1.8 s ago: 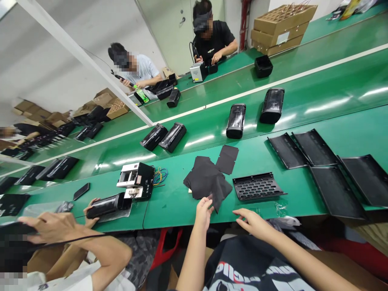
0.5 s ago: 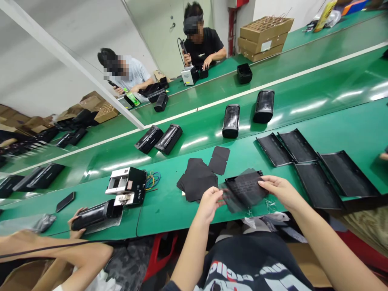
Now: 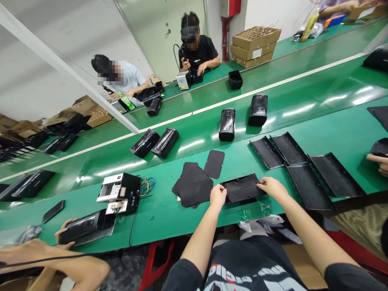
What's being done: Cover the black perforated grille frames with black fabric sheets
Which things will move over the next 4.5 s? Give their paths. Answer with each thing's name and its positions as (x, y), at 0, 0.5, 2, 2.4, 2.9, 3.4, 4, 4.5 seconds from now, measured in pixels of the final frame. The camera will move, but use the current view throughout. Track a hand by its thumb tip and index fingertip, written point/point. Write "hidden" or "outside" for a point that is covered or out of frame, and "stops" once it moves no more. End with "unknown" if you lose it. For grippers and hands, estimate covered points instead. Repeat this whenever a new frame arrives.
black perforated grille frame: (242, 190) (241, 191) (249, 187) (250, 178) (248, 157) stops
black fabric sheet: (242, 189) (241, 190) (248, 188) (250, 179) (248, 157) stops
small stack of black fabric sheets: (214, 164) (214, 164) (214, 164) (214, 164) (214, 164) (214, 164) (218, 177) (236, 202)
left hand: (225, 191)/(226, 192) (227, 195)/(222, 189) (226, 192)/(217, 178) (220, 184)/(217, 177) (213, 181)/(212, 175) (212, 172)/(206, 167) (218, 169)/(217, 168) (201, 197)/(204, 184)
right hand: (258, 186)/(261, 188) (257, 187)/(260, 187) (270, 182)/(271, 183) (271, 178)/(272, 183) (257, 167)/(265, 169) (258, 169)/(260, 169) (243, 178)/(228, 182) (259, 183)/(248, 180)

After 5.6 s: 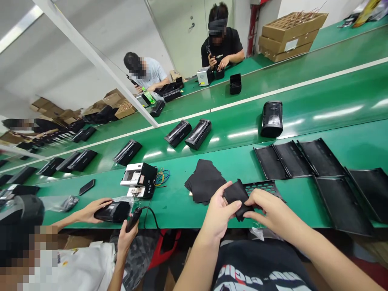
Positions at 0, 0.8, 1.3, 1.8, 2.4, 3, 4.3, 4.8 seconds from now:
black perforated grille frame: (264, 191) (264, 191) (264, 191) (264, 191) (264, 191) (264, 191) (257, 193) (264, 199)
small stack of black fabric sheets: (238, 199) (236, 195) (242, 193) (220, 189) (214, 190) stops
black fabric sheet: hidden hidden hidden (278, 175) (251, 183) (247, 188) (257, 194) (263, 200)
left hand: (243, 202)/(232, 183) (241, 201)/(230, 181) (233, 200)/(231, 186) (207, 184)/(209, 181) (238, 184)/(237, 179) (226, 182)/(229, 180) (239, 191)/(235, 189) (240, 190)/(238, 190)
right hand: (245, 213)/(247, 211) (247, 197)/(248, 204) (259, 187)/(258, 194) (294, 168)/(292, 166) (269, 177)/(267, 170) (269, 183)/(264, 177) (271, 186)/(275, 184) (281, 195)/(285, 198)

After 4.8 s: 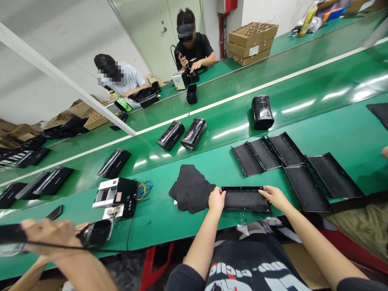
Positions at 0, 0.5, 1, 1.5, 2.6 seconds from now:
black perforated grille frame: (245, 199) (284, 208) (282, 200) (283, 199) (280, 203)
small stack of black fabric sheets: (200, 197) (210, 195) (214, 190) (216, 190) (223, 170)
black fabric sheet: (245, 200) (283, 208) (281, 200) (282, 199) (280, 203)
left hand: (224, 193)/(222, 193) (209, 207)/(214, 194) (215, 197)/(217, 185) (215, 186)/(215, 183) (232, 185)/(233, 176)
right hand: (259, 191)/(264, 194) (301, 223)/(305, 231) (295, 217)/(297, 222) (295, 219)/(303, 218) (256, 212)/(260, 196)

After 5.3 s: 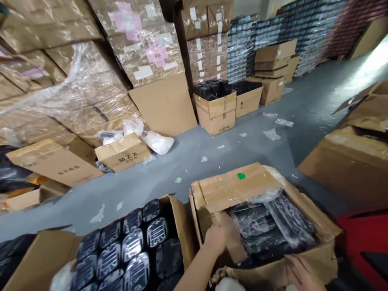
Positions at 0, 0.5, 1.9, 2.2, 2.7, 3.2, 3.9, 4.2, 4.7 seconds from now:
black perforated grille frame: hidden hidden (251, 275) (251, 284) (247, 279) (242, 274) (241, 280) stops
black perforated grille frames: hidden hidden hidden hidden hidden hidden (239, 217) (248, 227) (259, 235)
clear plastic bags: hidden hidden hidden (231, 242) (226, 247) (222, 237) (218, 253) (213, 247) (244, 247)
left hand: (221, 239)/(224, 234) (233, 214)/(236, 213) (230, 239)/(224, 216) (221, 232)/(222, 225) (224, 236)/(222, 233) (208, 224)/(210, 226) (216, 233)/(216, 233) (244, 237)/(237, 222) (247, 232)/(243, 225)

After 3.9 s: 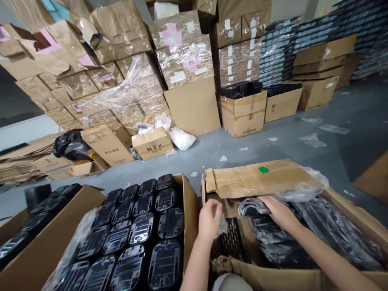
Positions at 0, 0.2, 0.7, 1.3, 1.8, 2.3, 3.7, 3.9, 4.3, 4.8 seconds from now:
black perforated grille frames: (255, 208) (263, 213) (276, 221) (262, 216) (275, 217) (276, 211) (276, 220) (277, 219) (278, 227) (277, 218)
clear plastic bags: (221, 226) (216, 223) (254, 231) (242, 215) (246, 224) (220, 201) (228, 220) (242, 208) (232, 204) (222, 205)
left hand: (221, 206)/(222, 208) (255, 220)/(249, 204) (260, 214)/(256, 209) (235, 209)/(238, 215) (246, 209)/(242, 218) (195, 183)/(198, 193) (243, 193)/(241, 203) (234, 191)/(234, 200) (221, 188)/(218, 195) (192, 181)/(205, 187)
right hand: (272, 210)/(257, 200) (284, 217)/(266, 202) (292, 216)/(283, 196) (289, 228)/(285, 205) (297, 220)/(294, 218) (299, 224)/(303, 223) (298, 225)/(293, 220) (301, 229)/(299, 223) (303, 231)/(300, 224) (308, 235)/(307, 228)

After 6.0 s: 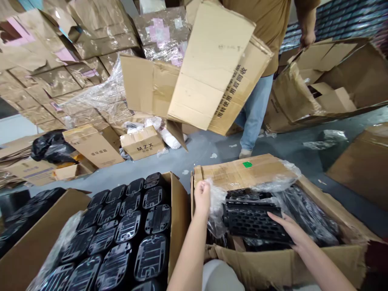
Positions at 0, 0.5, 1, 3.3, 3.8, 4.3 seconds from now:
black perforated grille frames: (255, 221) (263, 226) (258, 221) hidden hidden (235, 230)
clear plastic bags: (215, 206) (219, 229) (199, 215) (228, 230) (189, 227) hidden
left hand: (207, 184)/(206, 191) (235, 208)/(235, 210) (226, 207)/(228, 208) (203, 190)/(208, 199) (89, 224)/(100, 227) unknown
right hand: (266, 212)/(262, 207) (271, 214)/(269, 211) (267, 214)/(263, 208) unknown

